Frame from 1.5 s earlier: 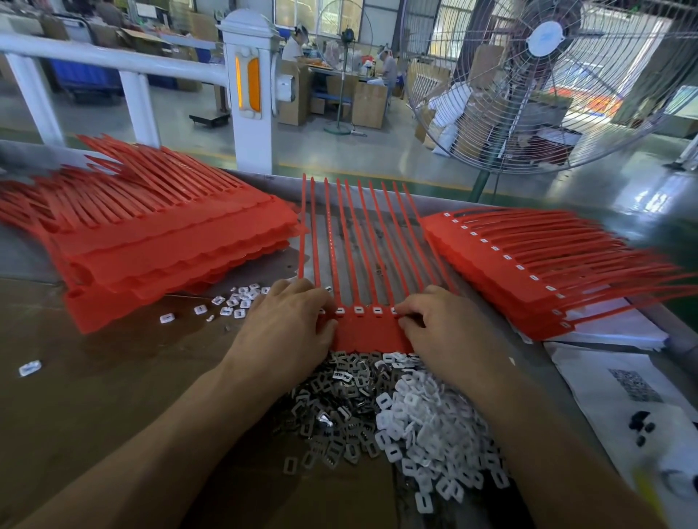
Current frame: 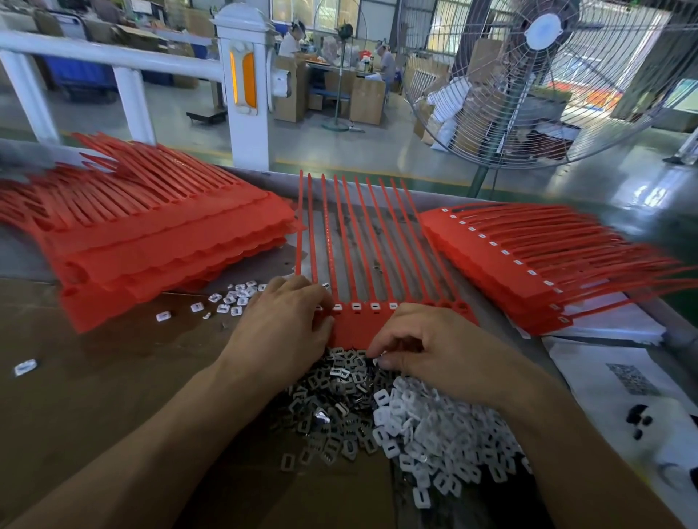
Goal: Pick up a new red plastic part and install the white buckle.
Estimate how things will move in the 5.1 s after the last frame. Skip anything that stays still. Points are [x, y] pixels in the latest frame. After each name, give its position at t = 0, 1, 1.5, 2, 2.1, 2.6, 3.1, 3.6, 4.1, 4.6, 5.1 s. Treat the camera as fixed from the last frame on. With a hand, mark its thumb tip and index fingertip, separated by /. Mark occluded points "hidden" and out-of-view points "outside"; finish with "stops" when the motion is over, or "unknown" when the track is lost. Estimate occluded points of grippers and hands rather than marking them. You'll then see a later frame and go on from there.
white buckle: hidden [391, 305] [400, 291] [420, 297] [418, 301] [412, 305] stops
right hand: [377, 363]/[367, 358] [391, 315]/[385, 299] [408, 288]/[403, 289] [426, 287]/[423, 298] [423, 289]/[420, 300] [417, 293]/[413, 301] [417, 292]/[413, 298] [410, 295]/[411, 299] [420, 307]/[408, 310] [423, 309]/[407, 297] [422, 304]/[406, 301]

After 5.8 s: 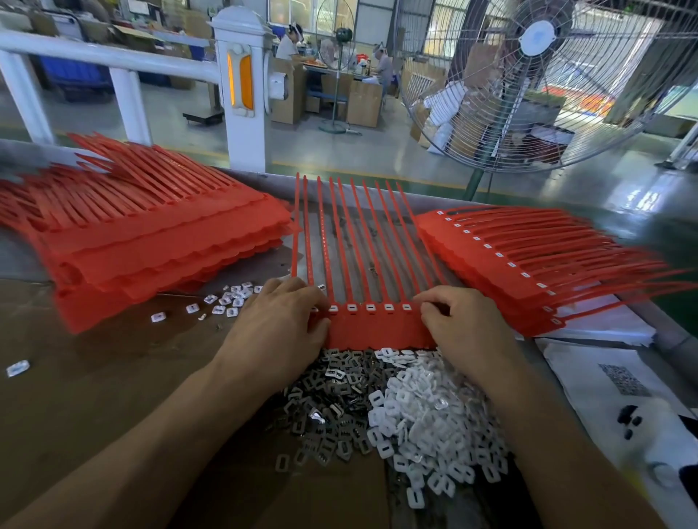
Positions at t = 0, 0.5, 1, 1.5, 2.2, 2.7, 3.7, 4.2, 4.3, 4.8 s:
white buckle: hidden hidden [379, 356] [396, 321] [424, 304] stops
right hand: [426, 301]/[409, 299] [388, 347]/[383, 342] [382, 353]/[381, 351] [395, 314]/[397, 321] [428, 293]/[425, 306] [428, 297]/[426, 309] [432, 308]/[419, 311] [447, 321]/[419, 314] [446, 319]/[419, 311] [401, 355]/[405, 350]

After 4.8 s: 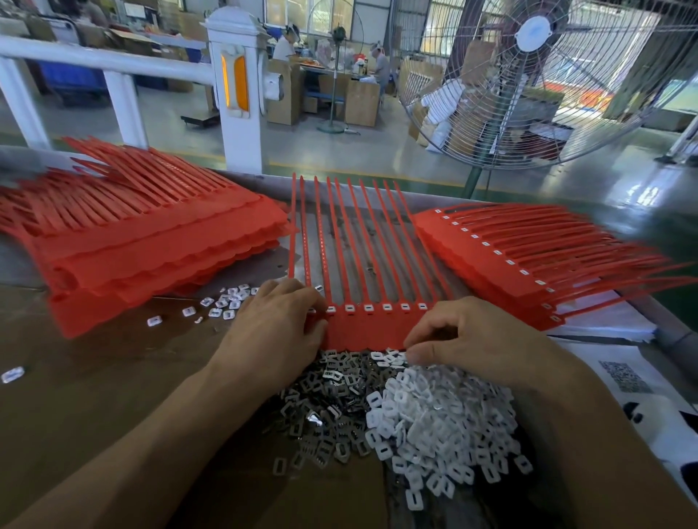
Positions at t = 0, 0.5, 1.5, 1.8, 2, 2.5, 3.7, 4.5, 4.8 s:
white buckle: hidden hidden [402, 323] [436, 292] [439, 291] [448, 290] [438, 306] stops
right hand: [400, 355]/[404, 350] [401, 350]/[405, 355] [402, 320]/[404, 325] [438, 286]/[434, 282] [445, 285]/[437, 279] [455, 289]/[450, 290] [438, 298]/[440, 302] [440, 315]/[451, 327] [454, 312]/[434, 305]

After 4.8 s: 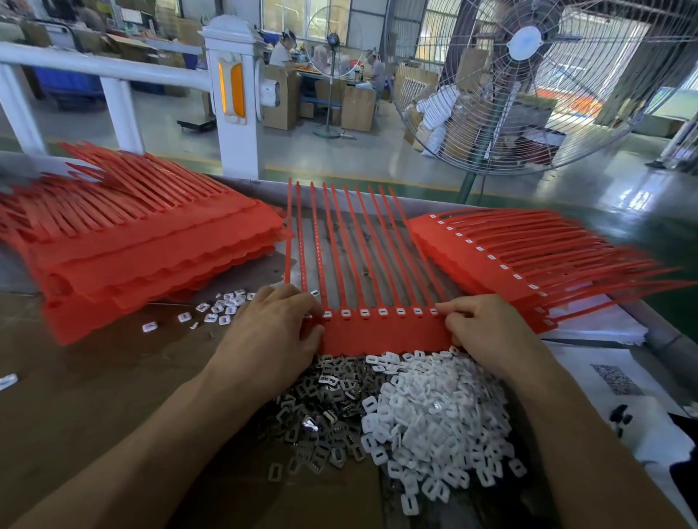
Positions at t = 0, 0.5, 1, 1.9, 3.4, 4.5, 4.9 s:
white buckle: hidden hidden [408, 356] [406, 356] [451, 306] stops
right hand: [448, 316]/[428, 309] [433, 308]/[422, 313] [407, 356]/[417, 354] [402, 351]/[415, 353] [456, 300]/[450, 297] [454, 315]/[444, 299] [461, 308]/[448, 309]

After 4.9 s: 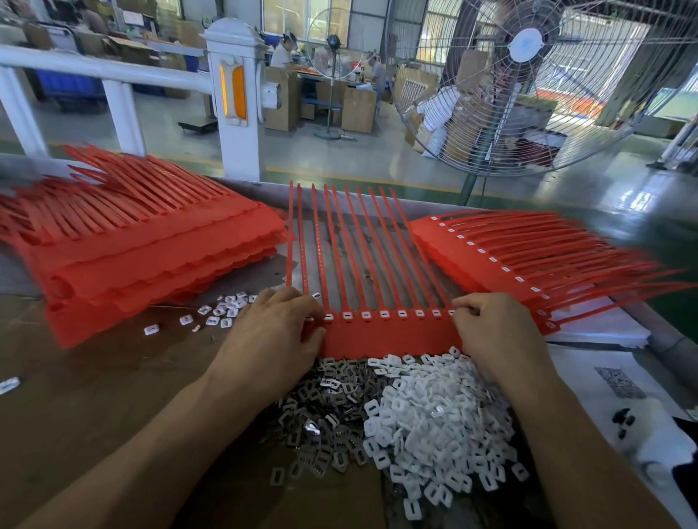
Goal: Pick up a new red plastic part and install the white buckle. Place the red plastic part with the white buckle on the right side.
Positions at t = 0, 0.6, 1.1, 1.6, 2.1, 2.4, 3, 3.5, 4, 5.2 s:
red plastic seal strip: [358, 330] [358, 330] [358, 330] [371, 330] [375, 327] [378, 325] [425, 271] [465, 253] [476, 251] [475, 252]
white buckle: [402, 313] [402, 313] [402, 313] [402, 313] [401, 307] [405, 306] [452, 254] [492, 248] [508, 252] [506, 255]
white buckle: [420, 313] [420, 313] [420, 313] [420, 313] [419, 301] [423, 301] [474, 254] [509, 255] [521, 259] [520, 264]
white buckle: [436, 313] [436, 313] [436, 313] [436, 313] [436, 293] [441, 293] [496, 255] [526, 261] [537, 269] [536, 275]
white buckle: [452, 312] hidden hidden [453, 312] [454, 284] [458, 284] [518, 256] [545, 271] [552, 281] [548, 287]
left hand: [324, 322]/[326, 307] [325, 322]/[327, 307] [320, 321]/[326, 310] [314, 311]/[297, 290] [318, 320]/[298, 291] [340, 349]/[306, 292] [335, 324]/[314, 283] [330, 319]/[314, 286] [328, 317]/[314, 289] [224, 242]/[232, 246]
right hand: [463, 311]/[450, 311] [455, 317]/[449, 327] [458, 318]/[439, 313] [455, 313]/[468, 344] [447, 290]/[446, 297] [448, 293]/[442, 304] [505, 266]/[493, 268] [510, 290]/[508, 271] [508, 286]/[516, 273] [453, 277]/[435, 294]

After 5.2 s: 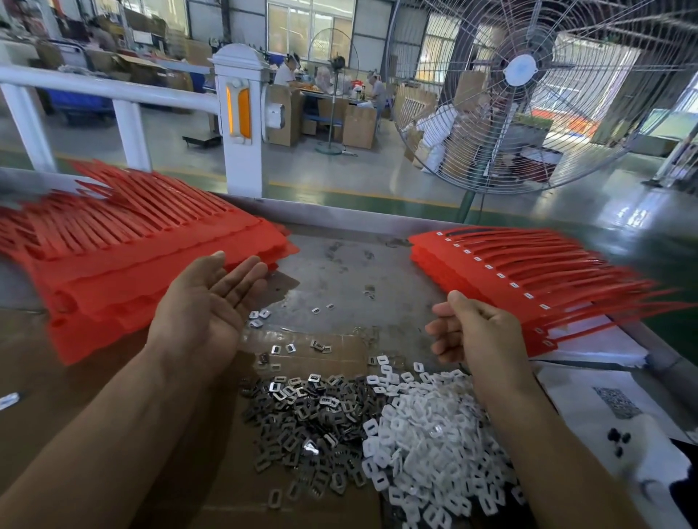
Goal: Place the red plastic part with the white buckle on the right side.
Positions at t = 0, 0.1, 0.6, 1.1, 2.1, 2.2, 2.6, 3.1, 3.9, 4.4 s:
red plastic seal strip: [158, 242] [158, 242] [158, 242] [155, 238] [221, 273] [222, 272] [276, 243] [335, 263] [355, 295] [361, 333]
left hand: [227, 258]/[235, 261] [225, 258]/[233, 257] [180, 234]/[204, 251] [175, 227]/[189, 227] [241, 262]/[267, 290] [240, 269]/[261, 280] [302, 256]/[316, 260] [340, 293]/[354, 286] [287, 289]/[287, 278] [282, 310]/[276, 299]
right hand: [451, 294]/[434, 311] [451, 295]/[433, 313] [446, 295]/[429, 315] [452, 294]/[434, 311] [446, 293]/[431, 312] [446, 293]/[431, 312] [426, 280]/[400, 302] [429, 286]/[406, 301] [439, 301]/[438, 301] [446, 330]/[445, 337]

